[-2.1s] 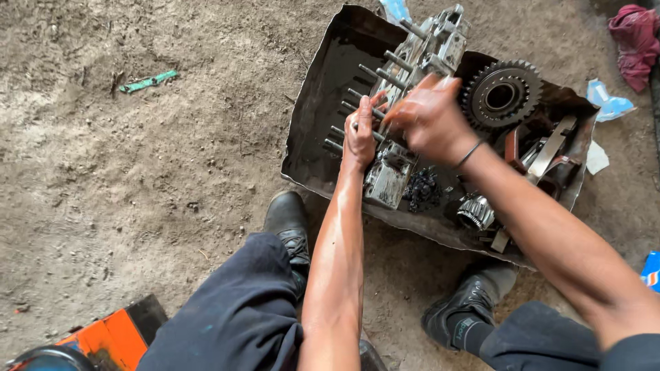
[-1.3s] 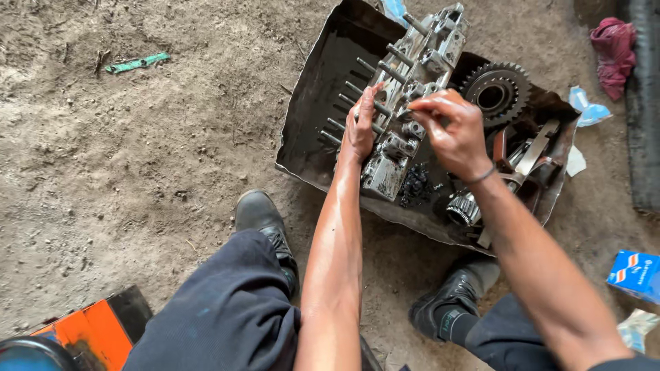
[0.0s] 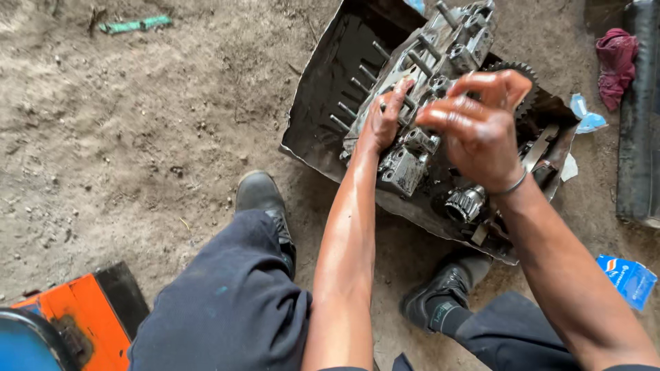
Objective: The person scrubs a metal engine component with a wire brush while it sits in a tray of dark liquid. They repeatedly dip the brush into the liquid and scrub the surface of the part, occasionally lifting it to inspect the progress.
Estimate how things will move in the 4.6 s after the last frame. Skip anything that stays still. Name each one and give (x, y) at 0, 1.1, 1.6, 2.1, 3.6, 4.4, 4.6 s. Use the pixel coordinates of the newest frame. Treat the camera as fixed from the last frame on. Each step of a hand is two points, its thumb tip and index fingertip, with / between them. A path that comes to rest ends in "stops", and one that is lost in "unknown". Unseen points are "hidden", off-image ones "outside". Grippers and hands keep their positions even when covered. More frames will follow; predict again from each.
metal engine cylinder head with studs: (423, 91) (424, 85) (424, 95) (419, 88) (421, 91) (417, 89) (417, 104)
left hand: (400, 85)/(411, 84) (392, 83)/(408, 80) (385, 78)/(406, 78) (380, 83)/(401, 92) (380, 85)/(402, 87) (383, 88)/(398, 84) (386, 88)/(402, 87)
right hand: (433, 119)/(419, 127) (417, 123)/(400, 132) (420, 116)/(406, 128) (420, 119)/(407, 128) (403, 136)/(387, 137) (420, 117)/(409, 126) (419, 124)/(400, 133)

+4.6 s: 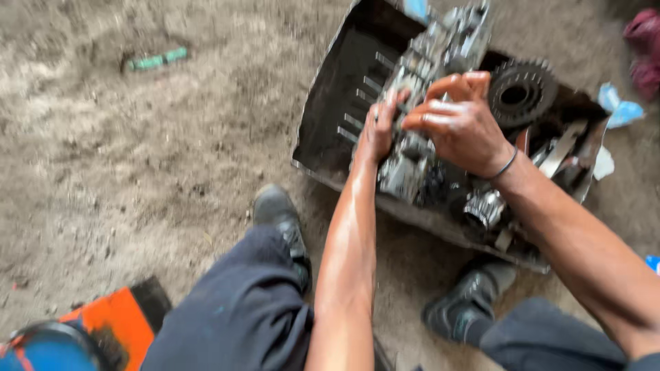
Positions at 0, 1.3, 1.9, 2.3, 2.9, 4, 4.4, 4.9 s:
metal engine cylinder head with studs: (425, 101) (426, 102) (423, 110) (449, 108) (406, 173) (396, 139) (398, 135) (397, 132)
small metal ring: hidden (466, 117) hidden hidden hidden (466, 184) (460, 170) (456, 162)
left hand: (391, 89)/(409, 85) (393, 95)/(407, 87) (416, 159)/(398, 131) (447, 141)/(460, 94) (428, 187)/(403, 152) (435, 151)/(403, 118) (435, 149)/(403, 118) (442, 146)/(404, 119)
right hand: (423, 123)/(404, 133) (473, 123)/(473, 119) (489, 168)/(495, 167) (491, 167)/(499, 167) (479, 168)/(482, 163) (463, 186)/(468, 184) (461, 172)/(455, 180) (458, 163)/(453, 170)

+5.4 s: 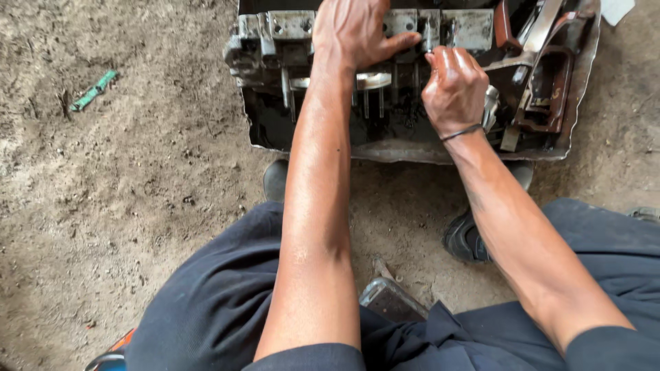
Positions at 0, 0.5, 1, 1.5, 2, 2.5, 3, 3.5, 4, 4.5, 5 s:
metal engine cylinder head with studs: (359, 46) (357, 43) (353, 40) (353, 34) (359, 32) (353, 35) (356, 38) (349, 38) (346, 45) (358, 52) (361, 52)
small metal ring: (430, 52) (431, 49) (431, 47) (442, 24) (447, 22) (433, 36) (431, 39) (430, 42) (457, 48) (426, 72) (417, 70)
left hand: (418, 42)/(374, 21) (420, 40)/(373, 22) (425, 29)/(369, 26) outside/(382, 14) outside/(387, 6) outside/(379, 8) outside/(380, 7) (403, 3)/(376, 20) outside/(372, 14) (400, 8)/(370, 28) (400, 11)/(368, 37)
right hand: (430, 54)/(435, 58) (426, 71)/(425, 58) (434, 51)/(442, 57) (449, 30)/(454, 46) (448, 39)/(454, 43) (436, 43)/(452, 52) (433, 45)/(448, 58) (439, 52)/(452, 65) (455, 47)/(450, 61) (428, 63)/(420, 81) (417, 71)/(412, 78)

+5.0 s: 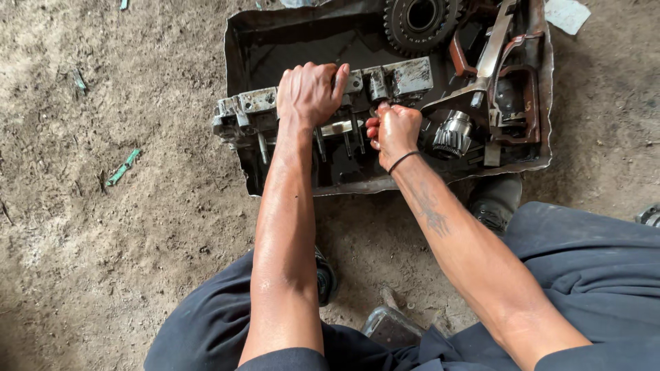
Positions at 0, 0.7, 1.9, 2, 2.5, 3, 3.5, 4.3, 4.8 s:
small metal ring: (379, 105) (373, 119) (379, 105) (379, 107) (379, 112) (379, 108) (381, 112) (382, 104) (379, 114)
right hand: (380, 106)/(377, 113) (374, 117)/(369, 131) (380, 103)/(375, 121) (368, 103)/(367, 118) (382, 105)/(376, 117) (380, 103)/(372, 119) (387, 109)/(378, 119) (381, 102)/(375, 117) (386, 107)/(379, 118)

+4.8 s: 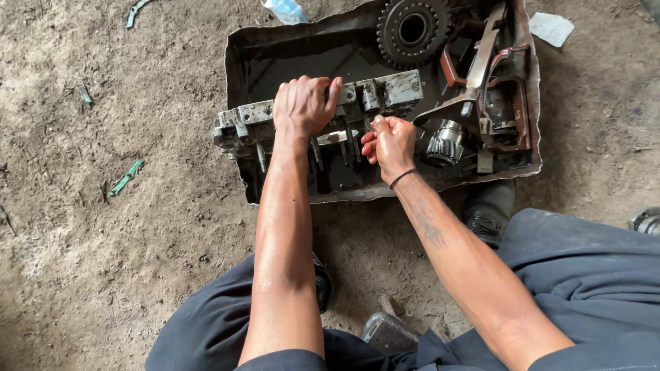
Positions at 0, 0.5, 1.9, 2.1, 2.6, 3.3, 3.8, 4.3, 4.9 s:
small metal ring: (372, 123) (374, 118) (390, 107) (389, 107) (389, 103) (381, 110) (390, 99) (382, 106) (384, 99)
right hand: (379, 116)/(372, 127) (378, 114)/(373, 124) (387, 103)/(390, 123) (386, 102)/(387, 121) (388, 103)/(390, 117) (385, 104)/(389, 113) (387, 100)/(391, 110) (384, 103)/(386, 104) (384, 102)/(389, 101)

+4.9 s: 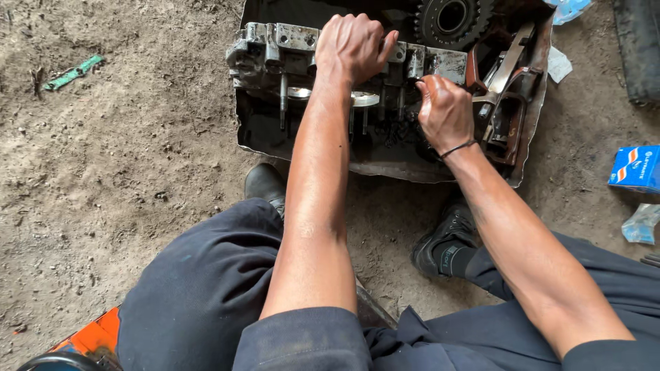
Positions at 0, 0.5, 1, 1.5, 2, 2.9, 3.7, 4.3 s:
metal engine cylinder head with studs: (346, 68) (342, 65) (353, 65) (366, 67) (352, 66) (345, 63) stops
small metal ring: (421, 80) (414, 76) (415, 78) (417, 80) (419, 82) hidden (420, 77) (433, 98)
left hand: (396, 33)/(366, 53) (394, 28)/(367, 45) (397, 32)/(374, 44) (404, 32)/(380, 47) (401, 31)/(373, 47) (397, 28)/(372, 42) (395, 29)/(364, 50) (390, 31)/(362, 49)
right hand: (420, 83)/(423, 85) (416, 79)/(420, 85) (421, 83)/(423, 89) (420, 85)/(423, 93) (423, 87)/(424, 88) (419, 81)/(425, 85) (421, 81)/(424, 81) (431, 96)/(428, 108)

